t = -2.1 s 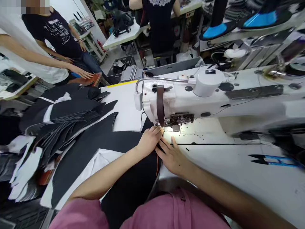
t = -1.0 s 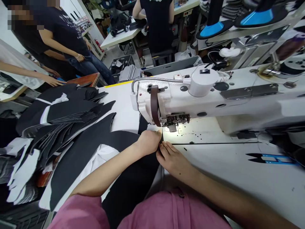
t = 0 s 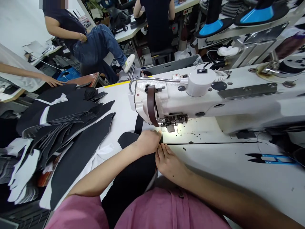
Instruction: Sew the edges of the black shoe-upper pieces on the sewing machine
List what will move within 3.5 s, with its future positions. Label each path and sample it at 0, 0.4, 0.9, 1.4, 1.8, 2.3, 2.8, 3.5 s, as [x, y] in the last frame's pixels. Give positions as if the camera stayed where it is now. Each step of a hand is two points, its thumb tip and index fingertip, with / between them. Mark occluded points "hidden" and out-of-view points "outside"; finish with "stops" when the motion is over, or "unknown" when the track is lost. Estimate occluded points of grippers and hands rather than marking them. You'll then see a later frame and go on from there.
large black shoe-upper piece with white backing: [133, 175] [134, 172] [135, 164] [138, 139] [138, 130] [138, 124] [137, 118] [132, 115]
left hand: [159, 141]/[158, 137] [156, 140]/[158, 136] [157, 140]/[159, 137] [157, 142]/[159, 137] [156, 140]/[158, 136] [156, 136]/[158, 137] [151, 130]/[157, 131] [154, 127]/[154, 129]
right hand: [159, 158]/[156, 150] [159, 157]/[156, 150] [160, 154]/[157, 150] [160, 157]/[157, 151] [158, 160]/[159, 153] [155, 163]/[157, 144] [159, 172]/[151, 150] [147, 159]/[146, 135]

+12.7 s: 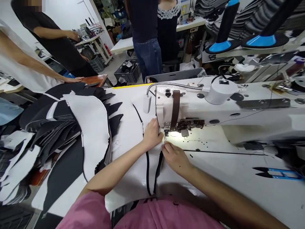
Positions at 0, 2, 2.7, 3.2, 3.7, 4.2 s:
large black shoe-upper piece with white backing: [152, 151] hidden [155, 136] [155, 135] stops
small black and white fabric piece: hidden [5, 130] [158, 159] [159, 164] [160, 165] [163, 145]
left hand: [160, 131]/[162, 125] [6, 136]/[1, 130] [161, 147]/[164, 145] [164, 147]/[166, 143] [164, 149]/[168, 146] [163, 137]/[169, 136]

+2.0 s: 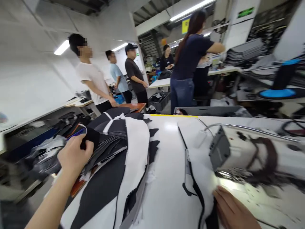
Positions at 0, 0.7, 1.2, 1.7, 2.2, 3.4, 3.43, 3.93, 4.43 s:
large black shoe-upper piece with white backing: hidden [203, 179] [203, 177] [203, 178] [207, 177] [202, 170] [202, 170] [200, 164] [197, 157]
small black and white fabric piece: [90, 136] [212, 218] outside outside [219, 198] [217, 197] [217, 197] [212, 191] [206, 184]
left hand: [89, 141]/[87, 136] [215, 199]/[218, 198] [219, 201]/[220, 196] [221, 204]/[223, 201] [220, 185]/[227, 186] [220, 185]/[222, 191] [220, 185]/[222, 191] [209, 182]/[216, 179] [207, 174]/[209, 175]

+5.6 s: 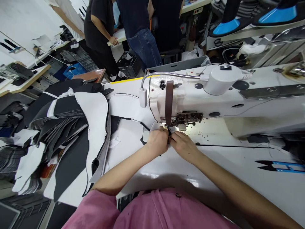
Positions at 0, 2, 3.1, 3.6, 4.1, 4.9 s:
large black shoe-upper piece with white backing: [97, 127] [97, 127] [137, 125] [133, 129] stops
large black shoe-upper piece with white backing: [136, 111] [151, 103] hidden hidden hidden hidden
small black and white fabric piece: [166, 134] [156, 125] hidden hidden hidden hidden
small black and white fabric piece: hidden hidden [20, 169] [31, 159] [54, 142] [127, 154]
small black and white fabric piece: hidden hidden [47, 161] [53, 153] [96, 130] [74, 149]
left hand: [165, 142]/[165, 135] [149, 87]/[145, 79] [54, 152]/[51, 147] [38, 168]/[35, 164] [57, 154]/[61, 154] unknown
right hand: [173, 139]/[171, 143] [175, 162]/[171, 159] [159, 147]/[152, 148] unknown

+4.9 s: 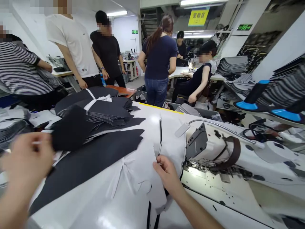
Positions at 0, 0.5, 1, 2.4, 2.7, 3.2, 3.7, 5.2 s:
large black shoe-upper piece with white backing: [169, 156] [169, 156] [174, 177] [175, 162] [178, 166] [177, 167] [177, 167] [179, 161]
small black and white fabric piece: [157, 184] [164, 186] [174, 183] [182, 178] [182, 178] [182, 184] [182, 183] [183, 178]
small black and white fabric piece: [86, 150] [63, 161] stops
right hand: [153, 161]/[156, 167] [162, 165]/[158, 164] [189, 194]/[180, 191] [190, 182]/[183, 175] [179, 200]/[180, 180] [176, 207]/[181, 189] [177, 207]/[181, 189] [179, 199]/[183, 178]

